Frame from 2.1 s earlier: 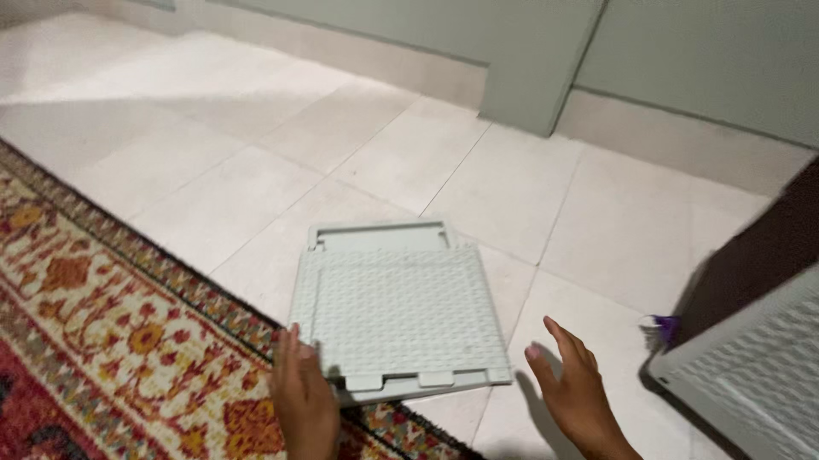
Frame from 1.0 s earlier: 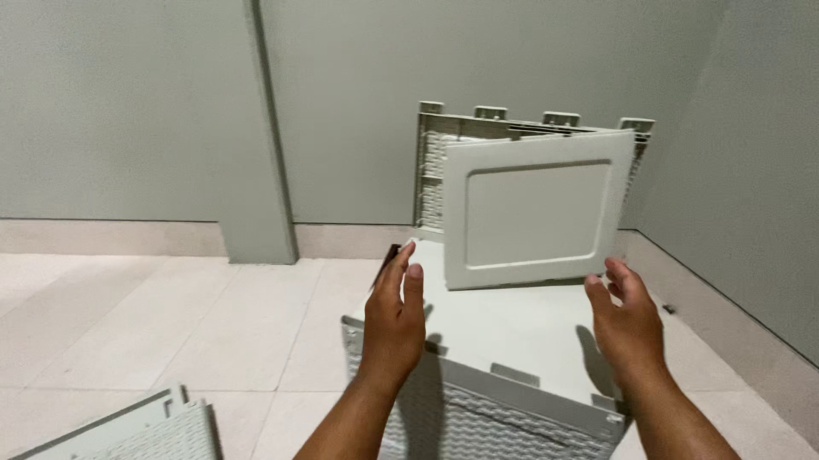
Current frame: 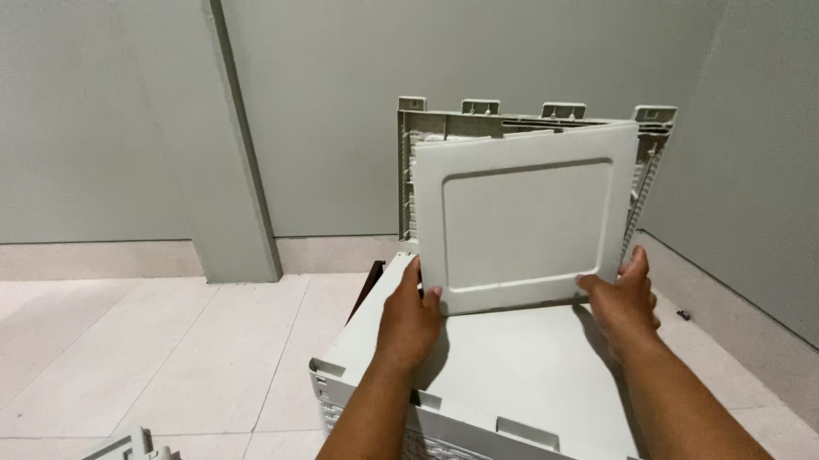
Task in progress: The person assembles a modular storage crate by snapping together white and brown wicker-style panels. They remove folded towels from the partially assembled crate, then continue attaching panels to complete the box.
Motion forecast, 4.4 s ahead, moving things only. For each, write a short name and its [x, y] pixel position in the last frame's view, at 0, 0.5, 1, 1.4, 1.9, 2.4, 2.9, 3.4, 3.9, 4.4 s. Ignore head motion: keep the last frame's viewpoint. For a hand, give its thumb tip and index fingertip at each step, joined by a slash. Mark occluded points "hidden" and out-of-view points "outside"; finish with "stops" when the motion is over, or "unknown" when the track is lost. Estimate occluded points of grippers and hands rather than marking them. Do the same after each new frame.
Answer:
smooth white plastic panel: [525, 220] [522, 230] [504, 214] [476, 251] [476, 268] [370, 258] [388, 371] [220, 427] outside outside
left hand: [435, 288]/[418, 260] [423, 289]/[412, 269] [408, 272]/[385, 246] [369, 310]/[342, 281] [330, 384]/[304, 332] [364, 450]/[387, 401] [224, 459]/[259, 443] outside/[84, 455] outside outside
right hand: [577, 281]/[642, 247] [590, 274]/[623, 260] [589, 265]/[627, 249] [593, 307]/[620, 286] [579, 384]/[589, 351] outside/[379, 437] [576, 373]/[570, 344] [398, 420]/[417, 375] outside/[221, 443] outside

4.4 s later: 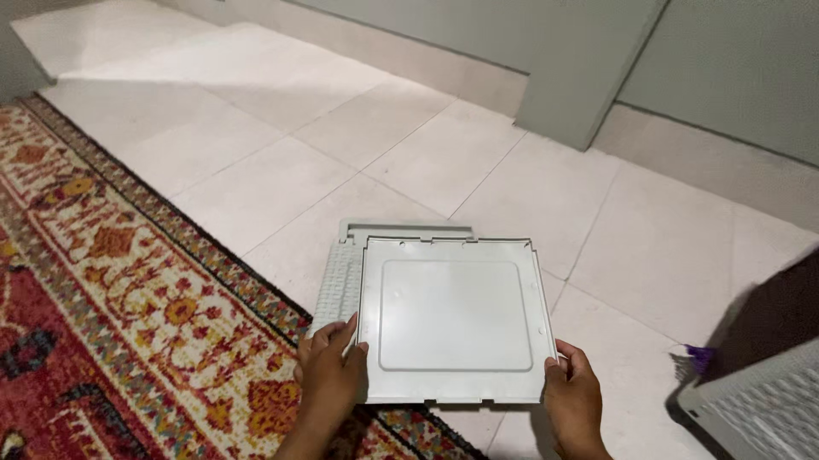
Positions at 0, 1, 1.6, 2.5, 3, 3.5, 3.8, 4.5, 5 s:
smooth white plastic panel: [454, 319] [460, 280] stops
partly assembled wicker crate: [761, 377] [761, 377] [761, 377] outside outside outside outside outside [804, 382]
left hand: [365, 348]/[357, 321] [370, 346]/[359, 315] [727, 363]/[732, 313] outside outside outside outside outside outside
right hand: [548, 360]/[551, 344] [576, 359]/[583, 334] outside outside outside outside outside outside outside

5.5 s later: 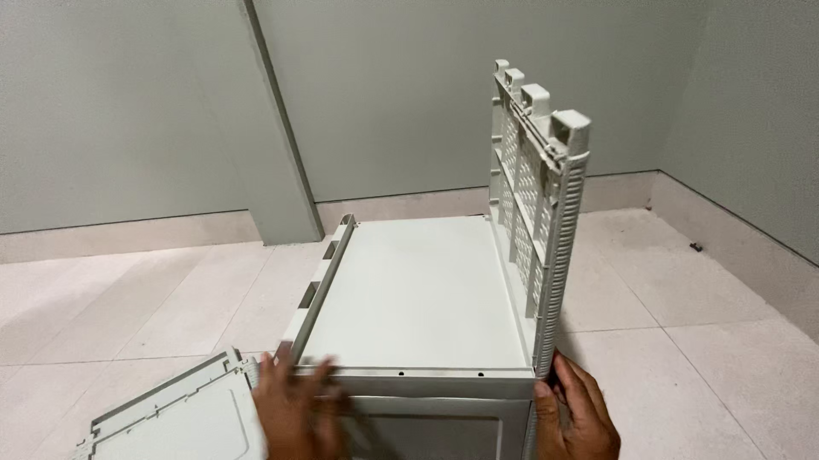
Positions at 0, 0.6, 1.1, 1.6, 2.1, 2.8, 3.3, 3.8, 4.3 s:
white wicker panel with tabs: [534, 217] [517, 229] [483, 232] [427, 228] [423, 223] [401, 228] [405, 235] [383, 234] [367, 241]
partly assembled wicker crate: [420, 342] [390, 348] [380, 359] [385, 404] [351, 367] [429, 395] [425, 383] [405, 403] [387, 413]
left hand: [336, 378]/[335, 350] [547, 365]/[515, 323] [511, 380]/[502, 368] [414, 404]/[409, 409] [389, 399]/[372, 398] [341, 406]/[319, 358] [320, 403]/[299, 359] [265, 382]/[272, 372] [239, 365]/[251, 357]
right hand: [542, 382]/[555, 353] [529, 410]/[533, 376] [505, 429]/[502, 380] [430, 448]/[416, 405] [508, 237]/[506, 224] [546, 263]/[516, 260] [540, 254]/[513, 251] [534, 285]/[510, 285] [518, 333]/[520, 326]

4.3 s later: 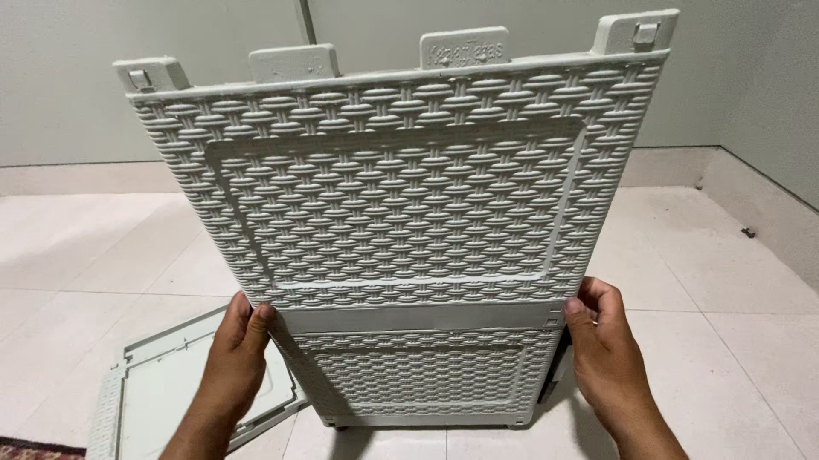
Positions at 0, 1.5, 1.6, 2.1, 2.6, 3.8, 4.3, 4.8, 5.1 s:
white wicker panel with tabs: [403, 194] [386, 194] [384, 193] [382, 195] [381, 197] [405, 197] [326, 209] [311, 204] [300, 200]
partly assembled wicker crate: [416, 368] [525, 400] [533, 403] [542, 403] [543, 407] [385, 366] [291, 395] [272, 391] [272, 393]
left hand: [268, 301]/[280, 296] [583, 322]/[572, 300] [582, 327]/[572, 298] [583, 331]/[578, 292] [578, 332]/[580, 294] [246, 318]/[245, 291] [240, 338]/[236, 291] [234, 335]/[221, 289] [230, 355]/[214, 289]
right hand: [571, 296]/[571, 290] [576, 328]/[570, 312] [573, 330]/[572, 312] [568, 316]/[565, 312] [571, 327]/[567, 310] [568, 285]/[586, 263] [207, 313]/[174, 303] [216, 329]/[218, 303] [215, 324]/[220, 304]

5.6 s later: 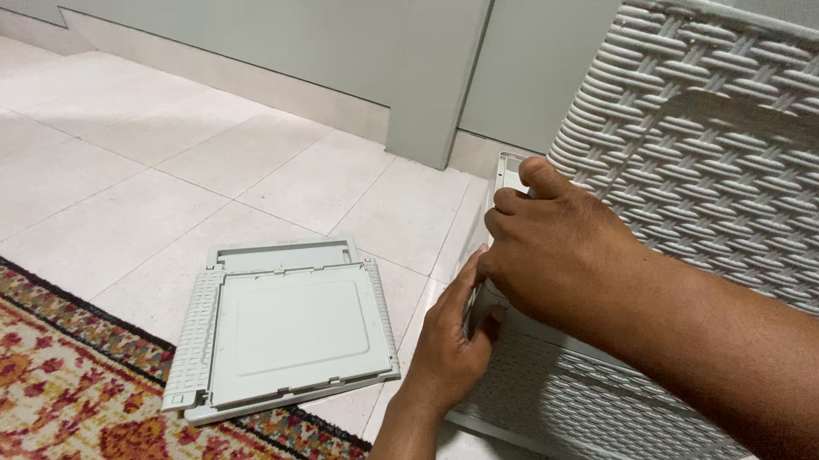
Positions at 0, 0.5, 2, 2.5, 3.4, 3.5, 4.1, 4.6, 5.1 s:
white wicker panel with tabs: [717, 192] [715, 186] [733, 211] [681, 226] [711, 171] [682, 156] [354, 177] [289, 171] [201, 191]
partly assembled wicker crate: [576, 396] [575, 391] [628, 402] [634, 410] [577, 297] stops
left hand: [487, 315]/[483, 246] [492, 316]/[486, 246] [494, 292]/[483, 254] [478, 289]/[472, 259] [470, 254]/[451, 224] [435, 251]/[412, 223] [122, 297]/[141, 274] [255, 296]/[220, 253] [238, 260]/[238, 254]
right hand: [526, 292]/[540, 278] [532, 289]/[538, 276] outside outside outside outside [556, 274]/[534, 267] [391, 276]/[403, 269] [255, 311]/[270, 286]

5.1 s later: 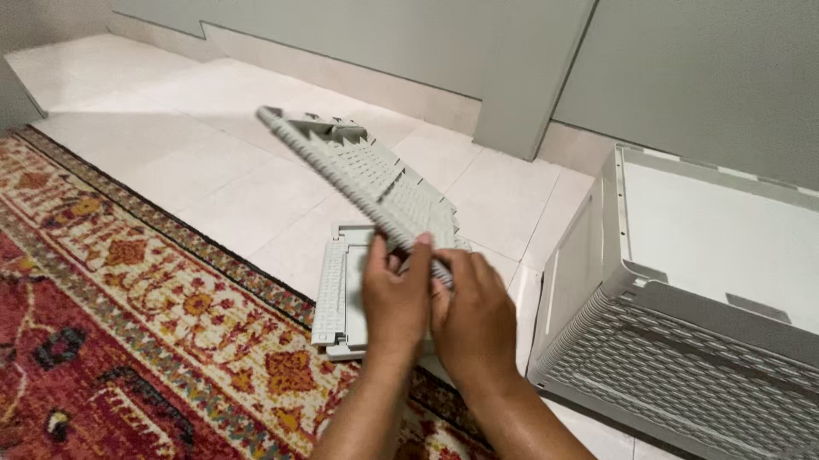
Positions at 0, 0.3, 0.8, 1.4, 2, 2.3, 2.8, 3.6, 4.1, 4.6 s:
white wicker panel with tabs: [371, 185] [371, 243] [381, 276] [404, 301] stops
partly assembled wicker crate: [685, 307] [685, 307] [685, 307] [685, 307] [685, 307] [685, 307] [685, 307] [811, 336] [818, 339] [814, 334]
left hand: [424, 241]/[414, 238] [348, 287]/[360, 284] [290, 315]/[307, 303] [314, 318]/[316, 310] [311, 317]/[306, 308] [338, 295]/[333, 285] [500, 283]/[492, 263] [755, 357]/[673, 300] [714, 308]/[646, 263] [688, 289]/[628, 243]
right hand: [430, 285]/[441, 265] [455, 292]/[455, 277] [504, 297]/[506, 296] [504, 333]/[503, 332] [499, 328]/[516, 320] [506, 318]/[521, 292] [765, 335]/[769, 292] outside outside outside

